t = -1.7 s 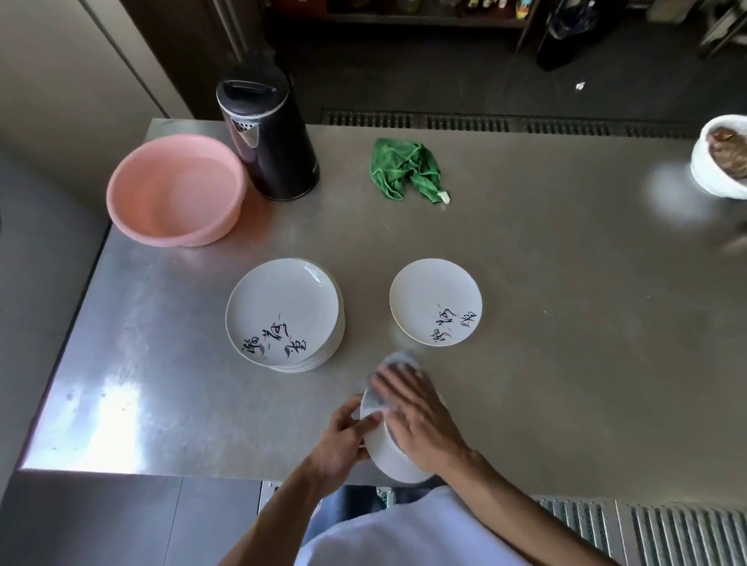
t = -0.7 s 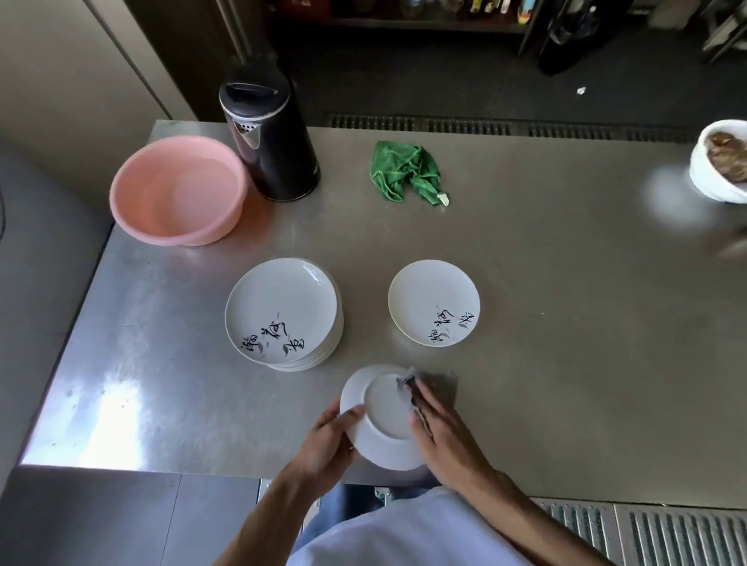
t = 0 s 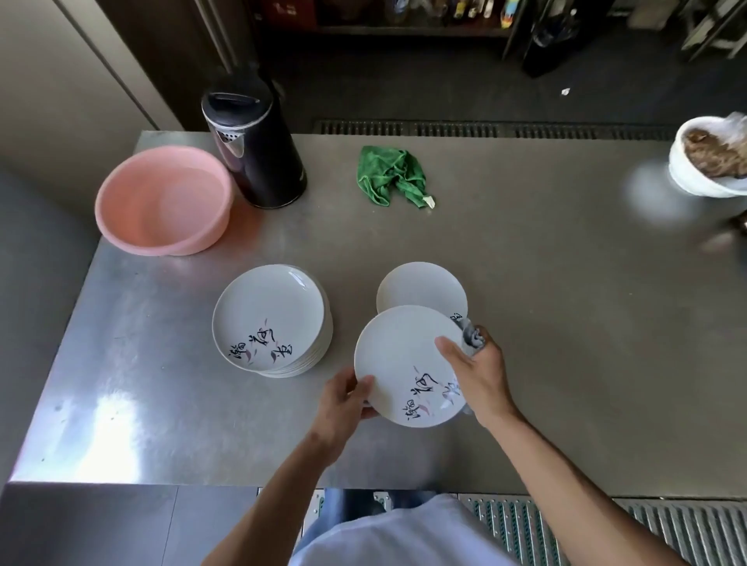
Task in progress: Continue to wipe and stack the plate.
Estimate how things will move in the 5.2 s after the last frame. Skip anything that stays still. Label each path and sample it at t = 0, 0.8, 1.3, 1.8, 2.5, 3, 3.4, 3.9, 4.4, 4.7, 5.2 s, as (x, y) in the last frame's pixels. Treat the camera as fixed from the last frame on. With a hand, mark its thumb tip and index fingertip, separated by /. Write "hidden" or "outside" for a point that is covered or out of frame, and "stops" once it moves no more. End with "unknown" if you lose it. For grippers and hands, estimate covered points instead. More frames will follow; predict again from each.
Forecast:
grey wiping cloth: (469, 337) (440, 377) (442, 373) (357, 318) (336, 327) (440, 337) (442, 401) (420, 398) (417, 414) (389, 378) (435, 375)
white plate with black calligraphy: (413, 365) (414, 304) (422, 302) stops
white plate with black calligraphy: (268, 317) (268, 317) (268, 317) (268, 317) (269, 318) (410, 373) (416, 421) (405, 405) (401, 404) stops
left hand: (369, 378)/(376, 372) (385, 325)/(383, 316) (388, 326)/(384, 315) (267, 300)/(256, 279) (230, 345)/(224, 328) (375, 381)/(383, 341) (375, 432)/(391, 389) (367, 419)/(379, 384) (356, 420)/(371, 383) (367, 408)/(380, 388) (364, 423)/(368, 394)
right hand: (439, 340)/(448, 332) (449, 369)/(448, 368) (443, 352)/(434, 356) (358, 324)/(358, 339) (334, 310)/(326, 313) (439, 363)/(433, 324) (411, 423)/(417, 390) (410, 428)/(400, 397) (408, 445)/(398, 413) (373, 409)/(368, 376) (409, 390)/(417, 362)

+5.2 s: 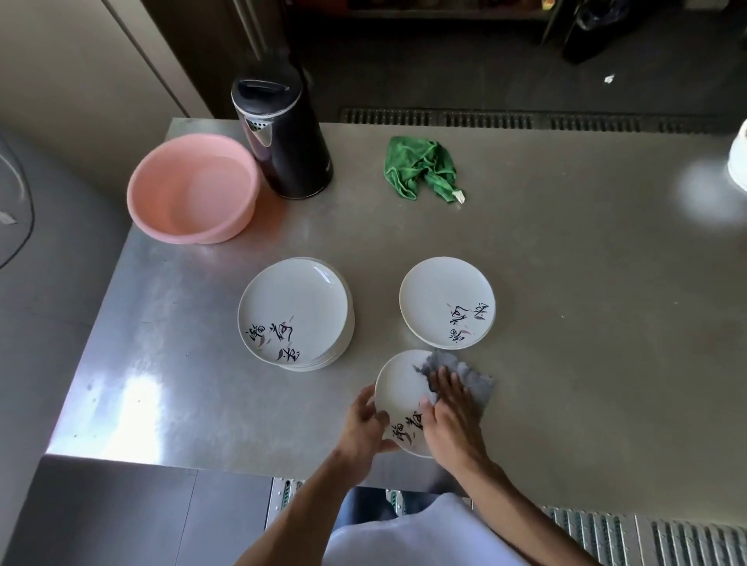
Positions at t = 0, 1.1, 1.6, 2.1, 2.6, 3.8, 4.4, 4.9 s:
grey wiping cloth: (458, 378) (392, 386) (427, 371) (392, 388) (414, 378) (394, 418) (444, 367) (397, 420)
white plate with black calligraphy: (420, 403) (403, 400) (412, 416) (414, 421) (408, 430) (401, 411) (410, 412) (404, 421)
left hand: (383, 423)/(388, 394) (376, 412)/(378, 406) (385, 433)/(393, 408) (393, 425)/(388, 419) (382, 440)/(391, 415) (371, 417)/(358, 375) (385, 399)/(376, 410) (377, 411)/(384, 404)
right hand: (430, 392)/(439, 363) (391, 412)/(382, 384) (403, 394)/(406, 368) (387, 412)/(383, 411) (402, 398)/(403, 379) (394, 457)/(394, 430) (460, 391)/(444, 372) (398, 461)/(384, 418)

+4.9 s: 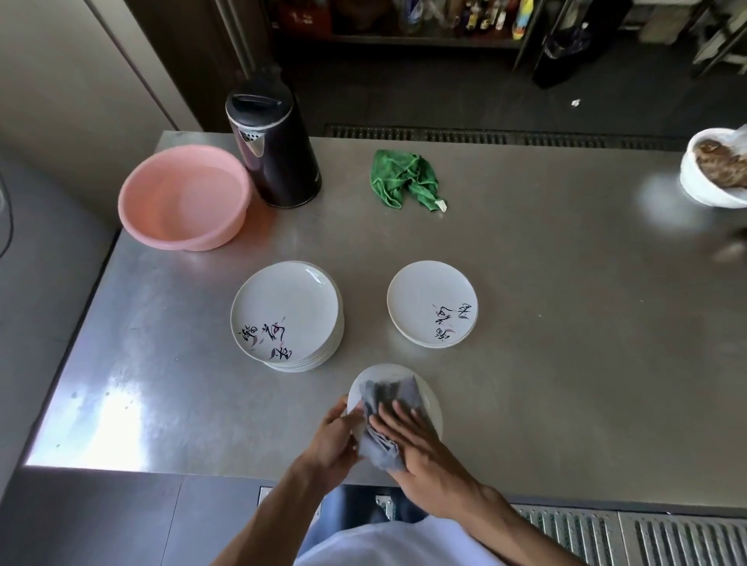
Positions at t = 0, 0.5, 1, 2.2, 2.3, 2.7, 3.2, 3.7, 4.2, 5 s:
grey wiping cloth: (388, 414) (390, 414) (382, 386) (421, 369) (423, 377) (377, 378) (403, 375) (373, 390) (421, 376) (410, 377)
white plate with black calligraphy: (394, 414) (393, 417) (398, 436) (393, 415) (385, 407) (379, 395) (388, 408) (389, 425) (386, 403) (392, 415)
left hand: (368, 408)/(375, 401) (370, 412)/(373, 402) (376, 416)/(379, 407) (378, 427)/(375, 405) (372, 423)/(365, 401) (371, 411)/(377, 407) (380, 425)/(382, 419) (371, 422)/(374, 411) (374, 417)/(372, 396) (381, 427)/(381, 413)
right hand: (390, 454)/(375, 413) (381, 456)/(377, 416) (378, 405)/(377, 376) (410, 377)/(410, 371) (421, 380)/(421, 409) (365, 403)/(365, 373) (391, 381)/(384, 360) (366, 414)/(361, 387) (412, 380)/(413, 366) (391, 387)/(389, 365)

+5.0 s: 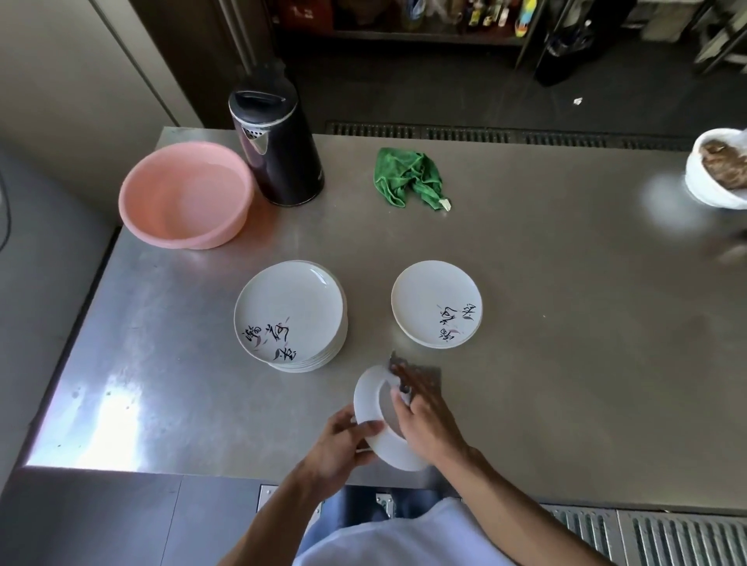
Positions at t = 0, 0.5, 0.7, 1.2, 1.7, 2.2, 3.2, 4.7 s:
grey wiping cloth: (414, 378) (410, 389) (465, 354) (480, 375) (466, 361) (459, 352) (347, 323) (447, 386)
white plate with black calligraphy: (397, 417) (396, 395) (422, 386) (422, 327) (426, 303) (437, 300) stops
white plate with black calligraphy: (288, 312) (288, 312) (288, 312) (288, 312) (288, 312) (288, 312) (292, 314) (424, 404)
left hand: (386, 429)/(386, 414) (376, 376)/(393, 385) (380, 385)/(373, 379) (390, 357)/(397, 349) (397, 331)/(398, 319) (415, 331)/(409, 322) (247, 349)/(254, 341) (396, 421)/(408, 404)
right hand: (396, 388)/(394, 366) (437, 406)/(413, 372) (444, 364)/(448, 357) (488, 353)/(487, 349) (466, 368)/(460, 353) (460, 358)/(451, 340) (343, 304)/(334, 312) (416, 406)/(428, 372)

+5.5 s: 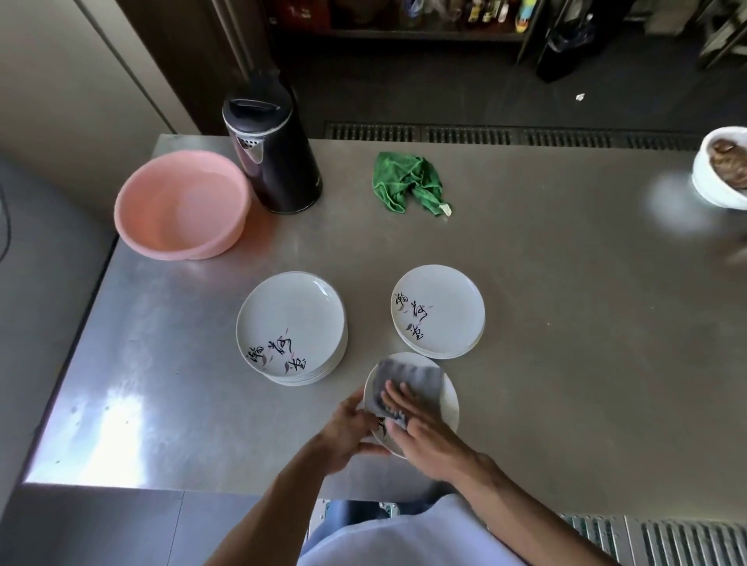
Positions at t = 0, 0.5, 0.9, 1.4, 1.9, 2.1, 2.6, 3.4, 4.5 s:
grey wiping cloth: (407, 386) (404, 390) (420, 384) (429, 380) (403, 385) (405, 379) (414, 385) (418, 388) (421, 399)
white plate with black calligraphy: (412, 405) (425, 415) (419, 419) (410, 419) (405, 406) (402, 406) (404, 425) (405, 431) (397, 434)
left hand: (378, 430)/(391, 394) (398, 434)/(406, 394) (385, 437)/(391, 388) (379, 432)/(383, 407) (382, 428)/(387, 407) (376, 413)/(373, 410) (383, 441)/(390, 410) (379, 442)/(388, 412) (369, 449)/(380, 430)
right hand: (389, 416)/(388, 385) (389, 417)/(387, 382) (406, 406)/(410, 377) (412, 399)/(420, 378) (397, 406)/(398, 380) (402, 405)/(407, 380) (401, 410)/(406, 378) (393, 411)/(399, 383) (404, 421)/(409, 399)

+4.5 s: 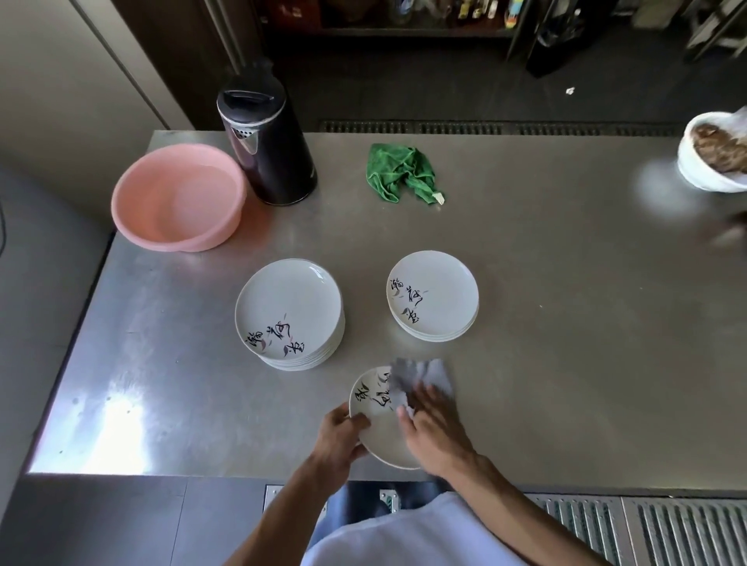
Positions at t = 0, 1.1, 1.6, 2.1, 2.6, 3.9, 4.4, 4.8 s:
grey wiping cloth: (419, 380) (443, 359) (396, 414) (400, 401) (404, 368) (411, 371) (376, 381) (408, 374)
white plate with black calligraphy: (396, 417) (408, 403) (403, 414) (401, 413) (401, 425) (388, 406) (395, 425) (385, 410)
left hand: (368, 429)/(379, 411) (383, 394)/(371, 413) (371, 402)/(379, 404) (370, 395)/(379, 393) (377, 401)/(382, 397) (371, 418)/(372, 400) (384, 429)/(384, 414) (373, 421)/(373, 407)
right hand: (402, 402)/(407, 382) (443, 379)/(443, 366) (409, 457)/(393, 413) (396, 438)/(391, 401) (400, 376)/(402, 352) (406, 385)/(411, 363) (370, 404)/(362, 380) (404, 382)/(406, 360)

